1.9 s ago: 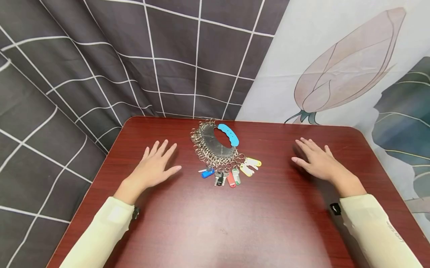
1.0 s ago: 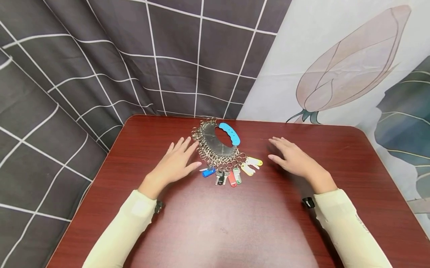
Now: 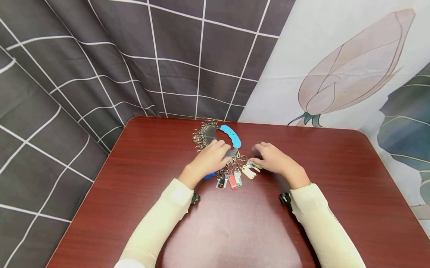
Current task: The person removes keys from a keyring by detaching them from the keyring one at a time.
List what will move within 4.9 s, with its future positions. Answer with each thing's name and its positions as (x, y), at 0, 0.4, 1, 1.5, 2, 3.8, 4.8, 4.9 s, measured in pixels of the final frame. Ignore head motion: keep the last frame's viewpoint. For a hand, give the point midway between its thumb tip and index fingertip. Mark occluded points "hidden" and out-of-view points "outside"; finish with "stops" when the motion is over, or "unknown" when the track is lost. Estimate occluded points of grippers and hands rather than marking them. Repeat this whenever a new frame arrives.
key with yellow tag: (255, 166) (255, 166) (257, 166) (256, 163) (255, 161) (250, 157) stops
left hand: (233, 154) (239, 154) (243, 150) (247, 150) (248, 151) (241, 149) stops
right hand: (255, 157) (253, 160) (254, 160) (254, 155) (254, 153) (248, 150) stops

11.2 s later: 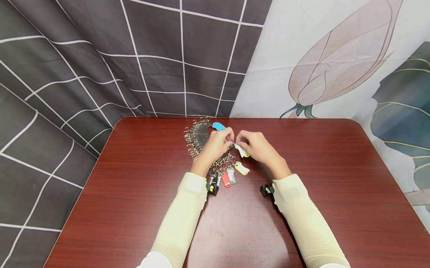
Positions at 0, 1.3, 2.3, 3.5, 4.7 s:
key with yellow tag: (242, 151) (242, 151) (243, 153) (243, 153) (245, 142)
left hand: (235, 141) (237, 147) (237, 146) (237, 148) (241, 151)
right hand: (241, 143) (241, 142) (239, 143) (241, 143) (252, 136)

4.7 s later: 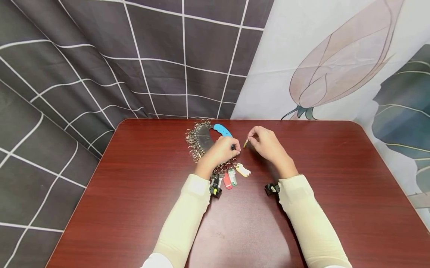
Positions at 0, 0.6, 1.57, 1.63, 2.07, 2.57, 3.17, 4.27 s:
key with yellow tag: (246, 144) (256, 138) (301, 128) (304, 127) (324, 130) hidden hidden (312, 133)
left hand: (242, 153) (244, 156) (238, 152) (236, 152) (220, 154) (215, 158) (220, 166) (226, 160)
right hand: (253, 138) (264, 132) (311, 121) (314, 120) (333, 124) unknown

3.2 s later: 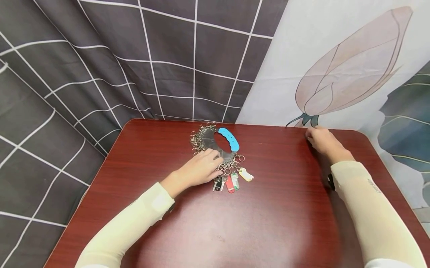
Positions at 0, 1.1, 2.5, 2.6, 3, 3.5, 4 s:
key with yellow tag: (246, 175) (246, 175) (246, 162) (246, 161) (246, 161) (244, 162) (241, 161)
left hand: (224, 168) (230, 163) (238, 162) (239, 162) (241, 161) (242, 159) (239, 156)
right hand: (312, 138) (245, 168) (245, 157) stops

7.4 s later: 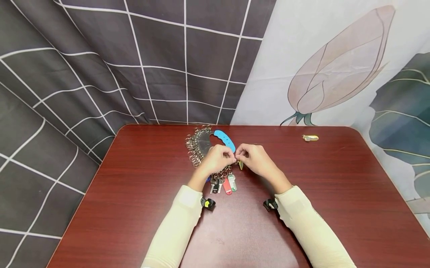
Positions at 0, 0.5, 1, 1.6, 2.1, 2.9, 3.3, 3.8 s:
key with yellow tag: (241, 165) (241, 168) (241, 168) (241, 166) (242, 167) (244, 166) (246, 157) (260, 148)
left hand: (238, 161) (237, 163) (237, 162) (238, 162) (238, 163) (237, 162) (239, 165) (242, 173)
right hand: (239, 156) (239, 158) (240, 158) (240, 157) (241, 157) (243, 156) (250, 150) (265, 140)

